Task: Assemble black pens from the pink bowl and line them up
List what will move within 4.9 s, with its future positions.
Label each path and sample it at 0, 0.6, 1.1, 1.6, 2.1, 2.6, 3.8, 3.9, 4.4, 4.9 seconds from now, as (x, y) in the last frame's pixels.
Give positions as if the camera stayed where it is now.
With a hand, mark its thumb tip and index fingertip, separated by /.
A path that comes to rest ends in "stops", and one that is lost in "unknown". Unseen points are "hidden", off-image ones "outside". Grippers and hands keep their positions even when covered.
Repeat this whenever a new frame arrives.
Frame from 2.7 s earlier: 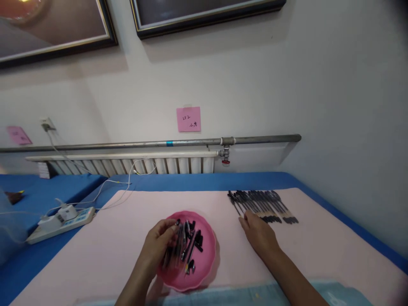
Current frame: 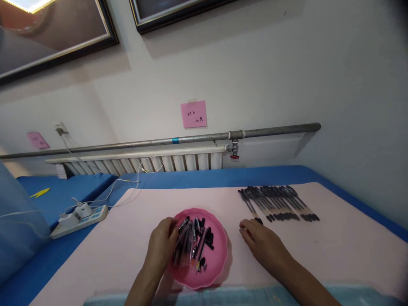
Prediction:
left hand: (179, 226)/(181, 224) (199, 248)/(197, 230) (196, 242)/(197, 235) (187, 238)/(190, 242) (196, 247)/(199, 242) (198, 242)/(199, 247) (175, 231)/(178, 234) (173, 231)/(177, 234) (197, 245)/(200, 244) unknown
right hand: (244, 228)/(242, 235) (244, 230)/(244, 238) (247, 228)/(245, 238) (246, 229)/(246, 239) (246, 230)/(245, 240) (245, 227)/(242, 236) (233, 222)/(238, 236) stops

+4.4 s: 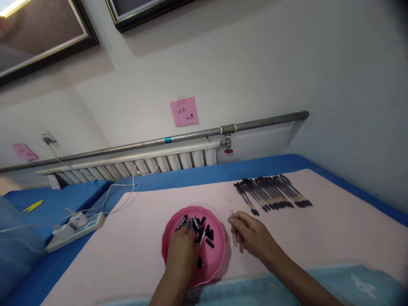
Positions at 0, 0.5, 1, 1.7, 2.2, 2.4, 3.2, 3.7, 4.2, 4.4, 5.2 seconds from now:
clear-barreled pen: (233, 224) (232, 224) (214, 248) (211, 250) (225, 232) (228, 227) (227, 226) (227, 226) (228, 227) (227, 227) (210, 244)
thin black ink refill: hidden hidden (179, 219) (181, 219) (224, 225) (227, 221) (226, 220) (227, 221) (226, 221) (226, 221) (206, 240)
right hand: (230, 217)/(234, 229) (230, 218)/(234, 230) (214, 254)/(221, 264) (214, 256)/(221, 267) (222, 228)/(223, 234) (226, 225)/(227, 232) (225, 226)/(227, 233) (225, 225)/(229, 234) (225, 227)/(229, 234) (225, 227)/(228, 235) (216, 254)/(223, 261)

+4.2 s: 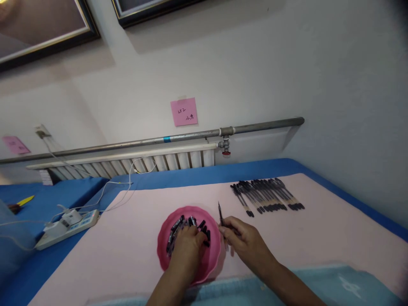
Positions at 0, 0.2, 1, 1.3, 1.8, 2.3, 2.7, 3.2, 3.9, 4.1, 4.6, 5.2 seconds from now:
clear-barreled pen: (223, 227) (222, 227) (205, 244) (206, 243) (212, 243) (205, 243) (212, 228) (221, 218) (229, 218) stops
thin black ink refill: (222, 221) (221, 221) (202, 239) (203, 240) hidden hidden hidden hidden hidden hidden hidden hidden
black rubber pen grip: hidden hidden (189, 222) (192, 224) (203, 232) (196, 229) (204, 212) (215, 200) (240, 207) (240, 208) (239, 209) (243, 211)
left hand: (203, 243)/(208, 242) (205, 242)/(210, 244) (190, 222)/(188, 219) (194, 225)/(192, 223) (205, 231)/(202, 232) (192, 221)/(194, 223) (197, 227)/(199, 226) (200, 251)/(204, 258) (210, 242)/(206, 237) (211, 242)/(208, 234) (204, 232)/(200, 230) (209, 236)/(207, 230)
right hand: (220, 227)/(224, 235) (220, 227)/(223, 235) (211, 254)/(217, 261) (210, 253)/(216, 261) (209, 245)/(212, 255) (207, 251)/(215, 261) (213, 235)/(217, 246) (220, 222)/(223, 233) (221, 224)/(221, 223) (220, 224)/(219, 225) (218, 227)/(218, 228) (220, 224)/(219, 224)

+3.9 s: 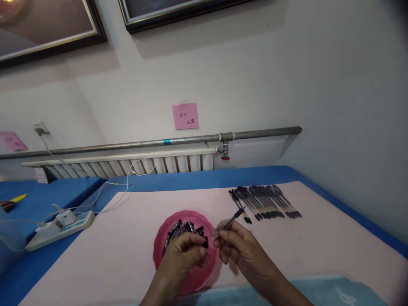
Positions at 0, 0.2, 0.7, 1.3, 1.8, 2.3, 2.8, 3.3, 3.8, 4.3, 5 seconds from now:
black rubber pen grip: (238, 213) (238, 214) (237, 215) (242, 217) (242, 220) (241, 216) (234, 211) (234, 211) (231, 208) (233, 205) (228, 207)
small black pen end plug: (205, 243) (206, 244) (204, 241) (208, 239) (210, 243) (210, 243) (212, 245) (212, 246) (215, 247) (225, 241) (225, 245)
left hand: (207, 248)/(204, 242) (208, 248)/(206, 240) (202, 237)/(198, 235) (207, 241)/(205, 235) (210, 240)/(207, 239) (210, 239)/(208, 242) (211, 241)/(208, 243) (213, 243)/(210, 245) (211, 243)/(209, 247) (177, 227)/(178, 227) (166, 227)/(171, 226)
right hand: (219, 230)/(219, 229) (218, 230)/(217, 231) (217, 233)/(216, 234) (218, 230)/(217, 229) (216, 230)/(219, 238) (219, 229)/(215, 226) (219, 229)/(222, 237) (217, 231)/(221, 240) (218, 227)/(224, 240) (226, 226)/(228, 234) (225, 229)/(224, 235)

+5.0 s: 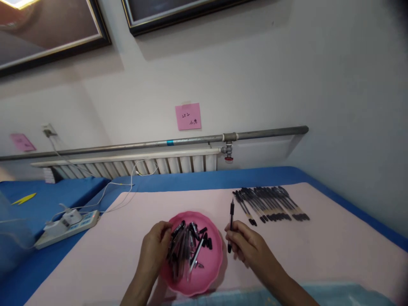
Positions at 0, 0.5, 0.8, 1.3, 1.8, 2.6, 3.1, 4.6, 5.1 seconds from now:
clear-barreled pen: (231, 225) (230, 226) (230, 226) (230, 226) (230, 226) (205, 251) (205, 252) (202, 241) (201, 239)
black rubber pen grip: (232, 209) (231, 209) (231, 208) (230, 208) (230, 208) (195, 241) (194, 241) (188, 230) (185, 229)
left hand: (169, 229)/(174, 228) (171, 235)/(177, 233) (178, 239)/(186, 242) (197, 264)/(201, 264) (199, 263)/(202, 265) (185, 229)/(185, 228) (185, 228)/(185, 228) (186, 220)/(184, 225) (181, 220)/(180, 224)
right hand: (230, 232)/(229, 238) (229, 231)/(225, 235) (229, 230)/(226, 235) (228, 232)/(226, 235) (229, 232)/(227, 236) (213, 260)/(213, 272) (215, 260)/(214, 273) unknown

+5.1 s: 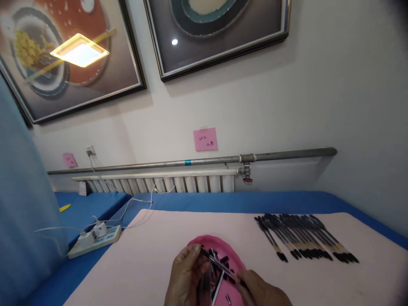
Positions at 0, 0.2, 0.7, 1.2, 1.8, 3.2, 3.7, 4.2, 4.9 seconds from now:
clear-barreled pen: (223, 268) (222, 269) (226, 279) (229, 269) (245, 252) (227, 262) (260, 247) (264, 238) (263, 239)
black rubber pen grip: (205, 253) (205, 254) (208, 258) (215, 253) (231, 236) hidden hidden hidden hidden
silver pen tip cone: hidden hidden hidden (207, 246) (225, 229) hidden hidden hidden hidden
black pen cap: hidden hidden hidden hidden hidden (211, 247) (251, 235) (256, 225) (253, 226)
left hand: (201, 243)/(200, 248) (202, 245)/(200, 249) (203, 247)/(201, 251) (199, 245)/(199, 245) (223, 274)/(225, 267) (216, 252)/(213, 252) (222, 260)/(221, 255) (218, 260)/(215, 254) (200, 250)/(198, 248)

